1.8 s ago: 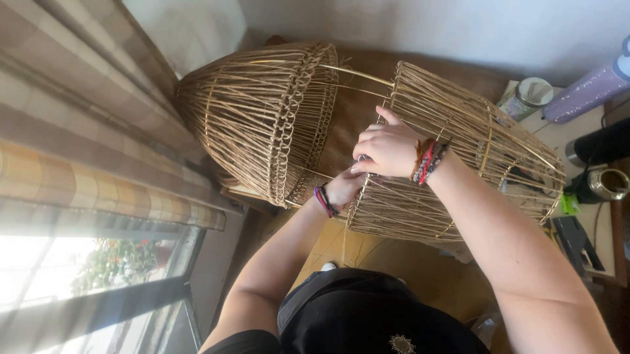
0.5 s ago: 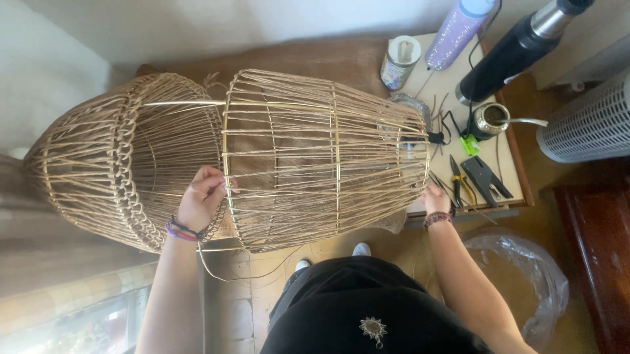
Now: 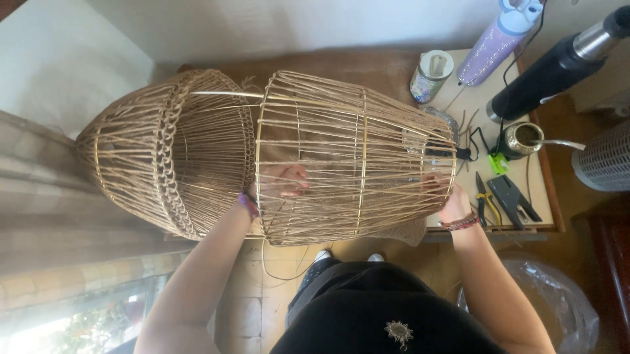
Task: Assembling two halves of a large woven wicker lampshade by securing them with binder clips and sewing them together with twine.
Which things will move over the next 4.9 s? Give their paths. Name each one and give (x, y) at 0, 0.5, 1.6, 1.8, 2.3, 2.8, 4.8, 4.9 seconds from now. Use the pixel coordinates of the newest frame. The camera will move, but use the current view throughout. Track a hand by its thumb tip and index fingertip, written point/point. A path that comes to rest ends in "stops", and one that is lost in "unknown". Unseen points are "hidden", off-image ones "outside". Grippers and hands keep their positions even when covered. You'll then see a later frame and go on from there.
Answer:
large woven wicker lampshade: (271, 157) (262, 169) (261, 174) (268, 172) (268, 169) (268, 169) (285, 172) (286, 171)
long strand of tan twine: (276, 275) (260, 254) (252, 268) (255, 277) (249, 264) (478, 226) (454, 254) (478, 235)
left hand: (294, 168)/(307, 172) (395, 186)/(400, 197) (272, 181)/(328, 164) (270, 161)/(282, 155) (441, 258)/(444, 251) (449, 201)/(464, 214) (455, 236)/(451, 226) (454, 236)/(455, 225)
right hand: (439, 169)/(432, 169) (420, 178)/(401, 181) (448, 195)/(443, 196) (456, 191)/(450, 194) (469, 191)/(457, 205) (481, 224)/(479, 237) (449, 205)/(449, 208) (514, 233)/(504, 237)

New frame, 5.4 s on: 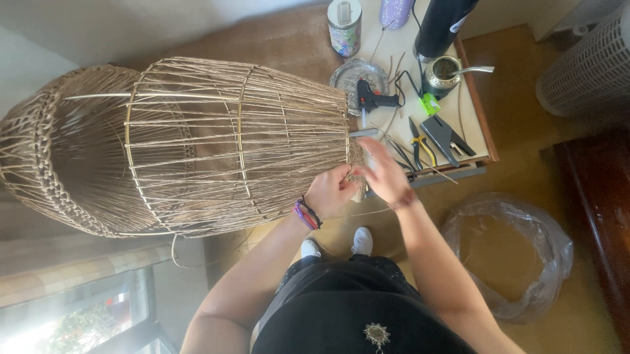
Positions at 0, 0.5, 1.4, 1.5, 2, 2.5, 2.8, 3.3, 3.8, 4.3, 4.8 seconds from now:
long strand of tan twine: (364, 212) (428, 216) (326, 240) (320, 239) (374, 204) (398, 178) (314, 236) (347, 211) (368, 204) (343, 203) (363, 207)
left hand: (356, 186)/(357, 176) (355, 185)/(357, 177) (356, 187)/(356, 178) (356, 187)/(356, 179) (357, 188)/(358, 179) (356, 189)/(357, 180) (356, 188)/(353, 181) (357, 190)/(357, 181) (358, 189)/(356, 183) (354, 189)/(346, 185) (356, 186)/(355, 180)
right hand: (369, 172)/(364, 144) (418, 191)/(420, 197) (355, 157)/(349, 147) (331, 154)/(326, 146) (384, 170)/(377, 168) (415, 171)/(414, 179) (334, 164)/(326, 163) (328, 159)/(320, 168) (379, 166)/(374, 156) (332, 159)/(330, 161) (371, 163)/(368, 147)

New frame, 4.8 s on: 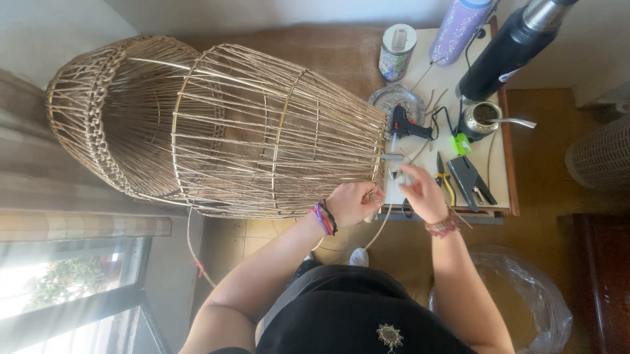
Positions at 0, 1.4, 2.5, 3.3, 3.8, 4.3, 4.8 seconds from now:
large woven wicker lampshade: (213, 130) (226, 133) (210, 127) (218, 127) (222, 125) (209, 125) (206, 129)
long strand of tan twine: (379, 228) (163, 242) (140, 206) (139, 201) (170, 208) (176, 208) (189, 216)
left hand: (379, 206)/(378, 200) (172, 120)/(172, 114) (157, 124)/(161, 129) (185, 112)/(190, 117) (216, 125)/(225, 125) (302, 141)/(310, 153) (337, 167)/(348, 173)
right hand: (396, 187)/(397, 171) (385, 173)/(377, 182) (386, 195)/(381, 192) (387, 187)/(383, 194) (365, 170)/(372, 172) (377, 170)/(364, 172) (378, 176)/(375, 175)

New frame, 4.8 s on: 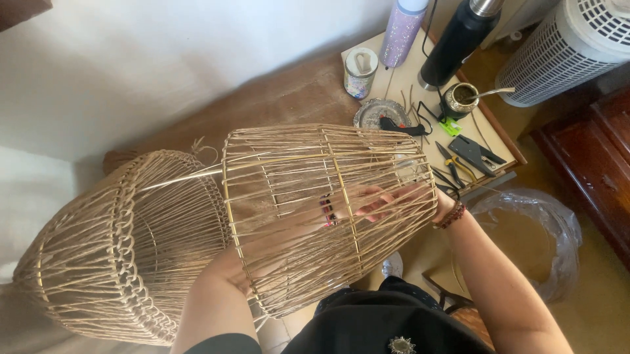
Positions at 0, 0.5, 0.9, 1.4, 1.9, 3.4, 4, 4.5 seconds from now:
large woven wicker lampshade: (231, 224) (237, 227) (243, 223) stops
long strand of tan twine: (262, 320) (265, 329) (441, 178) (452, 186) (457, 192) (438, 183) (431, 196) (436, 206)
black binder clip: hidden hidden hidden hidden (436, 171) (426, 181) stops
left hand: (379, 196)/(387, 195) (300, 196)/(305, 182) (272, 241)/(280, 226) (440, 186)/(441, 182) (451, 188)/(434, 175) (429, 189)/(422, 198) (419, 190)/(415, 195) (424, 185)/(417, 190)
right hand: (413, 184)/(406, 184) (430, 175)/(431, 189) (447, 176)/(453, 195) (459, 186)/(460, 195) (470, 190)/(478, 197) (423, 173)/(426, 178) (432, 181)/(433, 179) (432, 181)/(437, 177)

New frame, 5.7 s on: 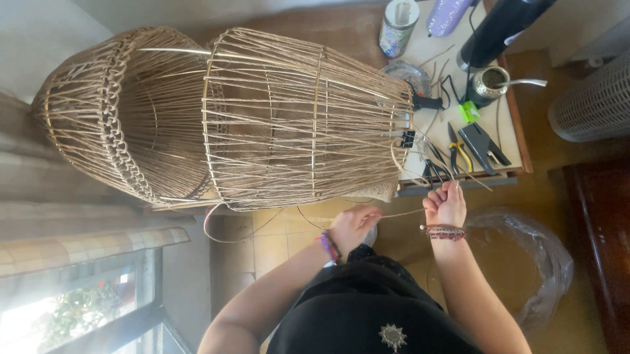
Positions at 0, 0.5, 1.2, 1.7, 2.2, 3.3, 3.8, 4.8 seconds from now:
long strand of tan twine: (402, 213) (380, 228) (398, 192) (397, 216) (346, 217) (344, 223) (345, 224) (395, 237)
left hand: (381, 215)/(380, 213) (343, 237)/(343, 239) (415, 196)/(428, 204) (378, 200)/(382, 204) (266, 221)/(273, 219) (216, 143)/(235, 132) (224, 131)/(239, 115) (361, 226)/(368, 229)
right hand: (453, 180)/(446, 189) (445, 194)/(441, 201) (429, 191)/(418, 198) (454, 191)/(450, 181) (434, 200)/(428, 198) (414, 187)/(427, 164) (383, 153)/(382, 148) (428, 183)/(421, 187)

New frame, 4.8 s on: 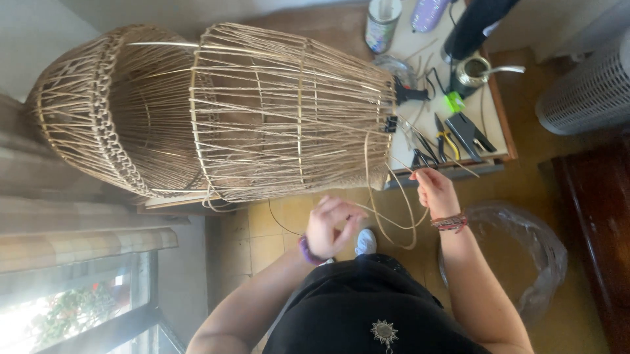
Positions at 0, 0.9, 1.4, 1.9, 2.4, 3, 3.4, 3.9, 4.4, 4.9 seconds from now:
long strand of tan twine: (389, 224) (398, 231) (389, 231) (390, 202) (404, 209) (392, 210) (413, 205) (422, 184) (418, 197) (426, 206)
left hand: (353, 211)/(360, 214) (382, 200)/(382, 197) (392, 191)/(398, 180) (388, 211)/(381, 222) (406, 174)/(414, 187) (388, 191)/(393, 189) (420, 221)/(415, 212) (445, 217)/(448, 225) (444, 187)/(447, 174) (409, 220)/(411, 214)
right hand: (420, 172)/(414, 176) (425, 198)/(414, 200) (401, 207)/(398, 206) (423, 156)/(425, 161) (412, 204)/(411, 201) (400, 207)/(396, 218) (437, 197)/(438, 208) (458, 189)/(441, 199) (437, 215)/(433, 223) (494, 183)/(488, 195)

